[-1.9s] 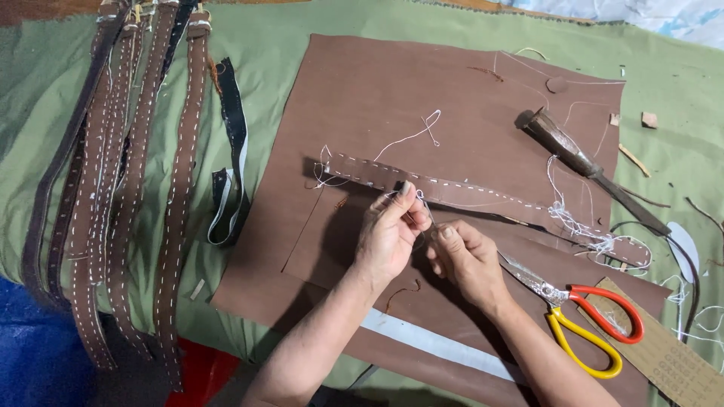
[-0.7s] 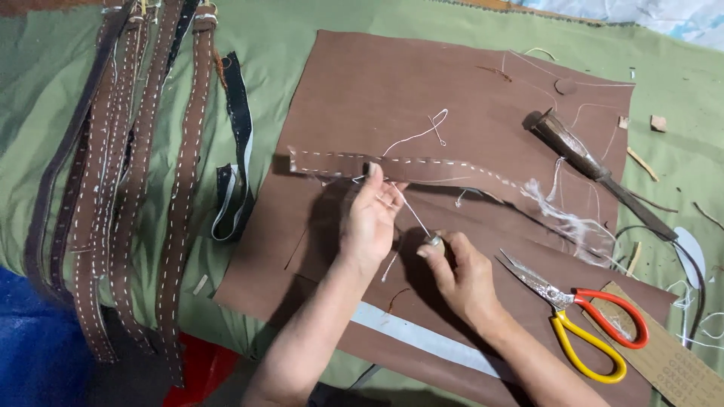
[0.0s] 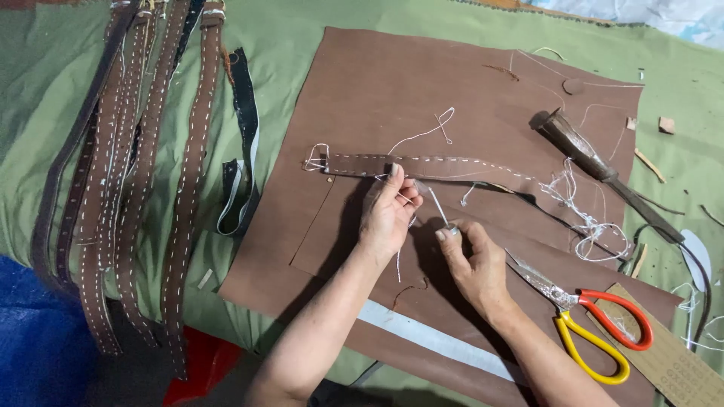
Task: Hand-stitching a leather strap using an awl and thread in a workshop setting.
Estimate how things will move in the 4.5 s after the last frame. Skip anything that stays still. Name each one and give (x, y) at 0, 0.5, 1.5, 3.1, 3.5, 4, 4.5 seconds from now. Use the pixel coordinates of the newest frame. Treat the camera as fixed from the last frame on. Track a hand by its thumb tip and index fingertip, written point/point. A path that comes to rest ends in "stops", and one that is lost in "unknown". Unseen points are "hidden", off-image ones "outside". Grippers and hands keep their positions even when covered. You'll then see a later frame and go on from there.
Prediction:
brown leather strap with white stitching: (475, 168) (480, 173) (493, 199) (492, 183) stops
wooden-handled stitching awl: (451, 230) (456, 228) (456, 235) (525, 190) (457, 217) stops
white stitching thread: (399, 249) (401, 249) (400, 263) (471, 259) (447, 234) (443, 229) (442, 228)
left hand: (397, 165)/(402, 180) (397, 163)/(406, 180) (425, 174)/(421, 190) (413, 173)/(419, 180) (415, 175)/(420, 182) (417, 175)/(422, 184) (423, 178)/(425, 191)
right hand: (442, 234)/(449, 226) (442, 229)/(453, 222) (444, 240)/(453, 230) (526, 207)/(526, 180) (458, 230)/(453, 205) (455, 228)/(452, 202) (452, 228)/(449, 202)

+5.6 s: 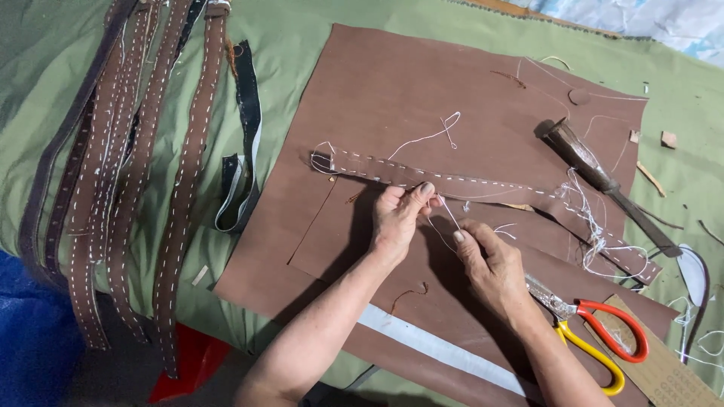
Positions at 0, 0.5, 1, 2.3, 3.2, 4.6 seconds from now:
brown leather strap with white stitching: (498, 192) (499, 193) (501, 195) (511, 230) (522, 237) (494, 215)
wooden-handled stitching awl: (460, 231) (461, 231) (463, 224) hidden hidden (470, 253)
white stitching thread: (442, 235) (443, 236) (441, 236) hidden hidden (494, 234)
left hand: (431, 185)/(431, 188) (432, 185)/(433, 189) (437, 190)/(436, 193) (485, 259)/(502, 253) (484, 267)/(504, 265) (439, 201)/(442, 197)
right hand: (457, 236)/(455, 228) (456, 233)/(455, 222) (460, 239)/(461, 220) (493, 199)/(454, 222) (489, 221)/(463, 231) (455, 261)/(462, 243)

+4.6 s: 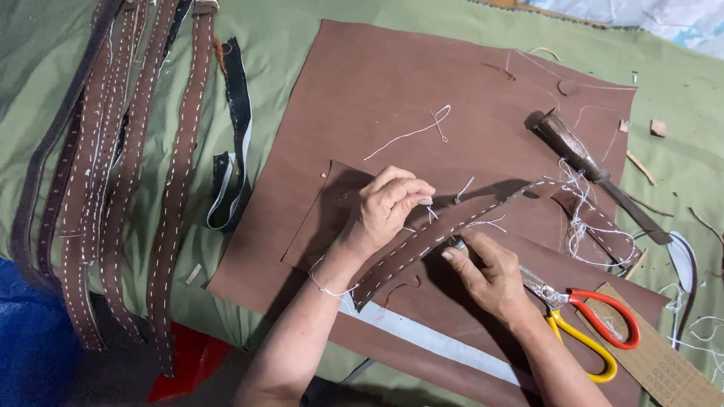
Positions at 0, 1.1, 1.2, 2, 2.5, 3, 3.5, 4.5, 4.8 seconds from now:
brown leather strap with white stitching: (481, 206) (481, 201) (480, 202) (480, 197) (481, 192) (485, 190) (487, 197) (488, 187) (482, 186)
left hand: (426, 193)/(429, 189) (431, 199)/(433, 197) (431, 202)/(433, 199) (430, 203)/(435, 201) (436, 212)/(447, 203) (442, 215)/(448, 203) (439, 206)/(432, 225) (428, 191)/(432, 205) (426, 194)/(423, 205)
right hand: (444, 252)/(451, 235) (452, 247)/(453, 240) (450, 249)/(450, 243) (452, 241)/(449, 244) (457, 238)/(447, 247) (454, 240)/(446, 246) (464, 234)/(437, 246) (451, 236)/(434, 246) (442, 246)/(434, 246)

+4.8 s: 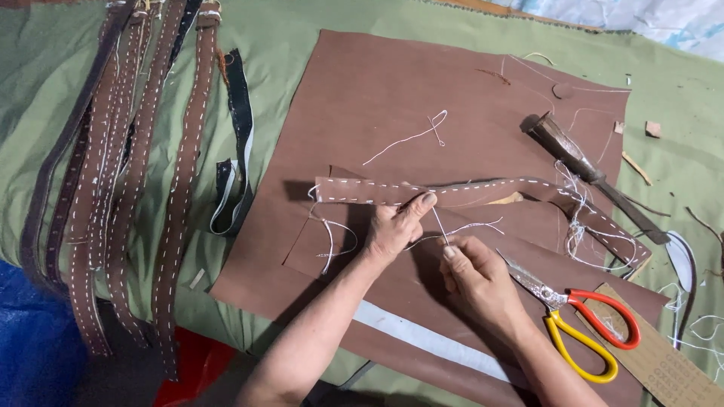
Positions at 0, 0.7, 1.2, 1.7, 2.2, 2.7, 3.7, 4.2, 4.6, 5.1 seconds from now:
brown leather strap with white stitching: (484, 191) (484, 189) (482, 181) (475, 183) (478, 186) (482, 196) (479, 189) (475, 187) (475, 183) (469, 182)
wooden-handled stitching awl: (449, 246) (455, 252) (456, 262) (462, 240) (453, 249) (426, 270) (496, 245) (593, 245) (693, 246) (497, 190)
white stitching thread: (469, 226) (469, 226) (464, 224) (465, 226) (464, 228) (422, 229) (444, 265) (510, 224) (493, 251) (503, 254)
left hand: (429, 200)/(426, 211) (430, 192)/(425, 208) (420, 182)/(416, 215) (414, 182)/(416, 210) (416, 191)/(420, 211) (426, 193)/(424, 217) (422, 188)/(422, 217) (415, 185)/(426, 200) (413, 177)/(425, 199) (410, 177)/(423, 192)
right hand: (446, 251)/(438, 251) (436, 263)/(453, 241) (460, 240)/(437, 257) (456, 248)/(457, 239) (437, 256)/(447, 236) (422, 289)/(425, 263) (478, 241)/(494, 240) outside outside (487, 200)/(496, 180)

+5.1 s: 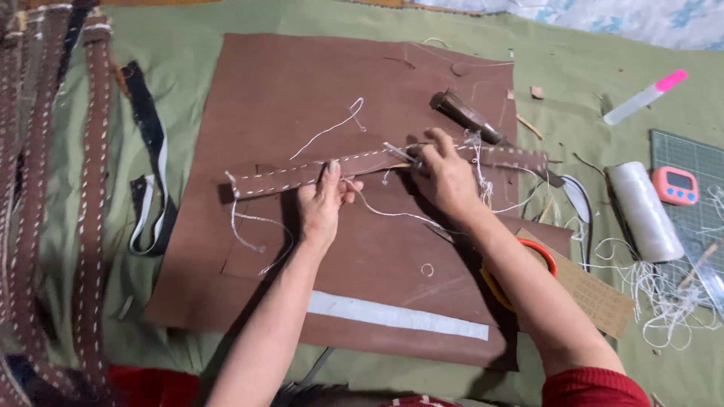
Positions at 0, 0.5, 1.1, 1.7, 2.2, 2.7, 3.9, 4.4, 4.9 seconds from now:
brown leather strap with white stitching: (390, 159) (420, 172) (420, 173) (418, 171) (413, 182) stops
wooden-handled stitching awl: (416, 163) (460, 170) (457, 173) (452, 172) (443, 174) (449, 169) (451, 173) (441, 170) (439, 177)
left hand: (334, 163)/(351, 176) (368, 159)/(376, 181) (366, 163)/(372, 181) (366, 164)/(375, 183) (406, 183)/(397, 195) (407, 183)/(411, 200) stops
right hand: (410, 174)/(413, 153) (458, 190)/(458, 168) (448, 194)/(449, 167) (444, 190)/(446, 169) (435, 191)/(435, 176) (434, 191)/(434, 178) (437, 196)/(437, 184) (431, 188)/(431, 170) (431, 189)/(429, 174)

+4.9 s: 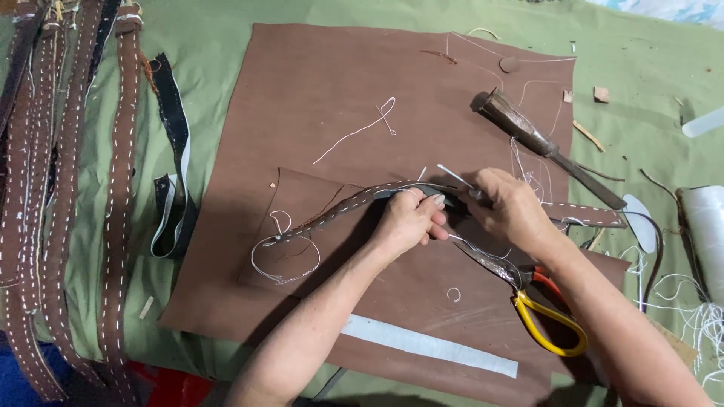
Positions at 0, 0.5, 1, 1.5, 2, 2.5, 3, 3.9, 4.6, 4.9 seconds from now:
wooden-handled stitching awl: (476, 192) (484, 180) (480, 179) (469, 187) (467, 187) (461, 189) (468, 179) (466, 190) (475, 188) (480, 200)
right hand: (466, 205)/(464, 188) (460, 202)/(464, 187) (459, 201)/(459, 186) (462, 204)/(458, 190) (464, 199)/(460, 189) (459, 208)/(457, 198) (452, 201)/(453, 195) (451, 212)/(455, 205) (454, 212)/(457, 199) (462, 224)/(463, 208)

